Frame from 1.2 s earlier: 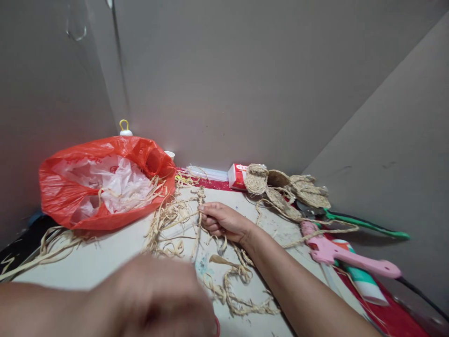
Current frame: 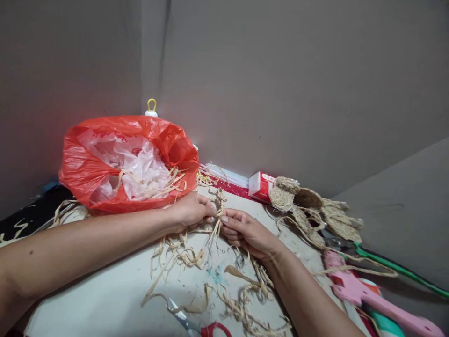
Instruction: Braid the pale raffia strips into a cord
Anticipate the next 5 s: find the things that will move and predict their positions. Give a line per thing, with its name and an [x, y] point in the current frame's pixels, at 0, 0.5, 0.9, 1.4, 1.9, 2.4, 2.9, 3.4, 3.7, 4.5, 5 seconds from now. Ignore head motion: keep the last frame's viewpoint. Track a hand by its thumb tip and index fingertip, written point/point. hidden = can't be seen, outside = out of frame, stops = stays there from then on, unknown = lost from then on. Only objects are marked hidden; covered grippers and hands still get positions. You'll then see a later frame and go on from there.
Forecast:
left hand: [216, 213]/[214, 217] [218, 213]/[213, 215] [218, 215]/[213, 216] [217, 215]/[213, 217] [218, 215]/[216, 217] [213, 216]/[212, 221] [214, 217]/[219, 220] [214, 218]/[219, 227] [214, 218]/[219, 224] [222, 215]/[223, 222] [222, 218]/[211, 221]
right hand: [221, 219]/[223, 224] [218, 220]/[227, 226] [218, 221]/[226, 227] [220, 216]/[229, 226] [218, 218]/[222, 228] [212, 219]/[218, 231] [212, 212]/[220, 227] [216, 213]/[226, 225] [216, 212]/[222, 223] [216, 212]/[222, 222] [216, 218]/[226, 229]

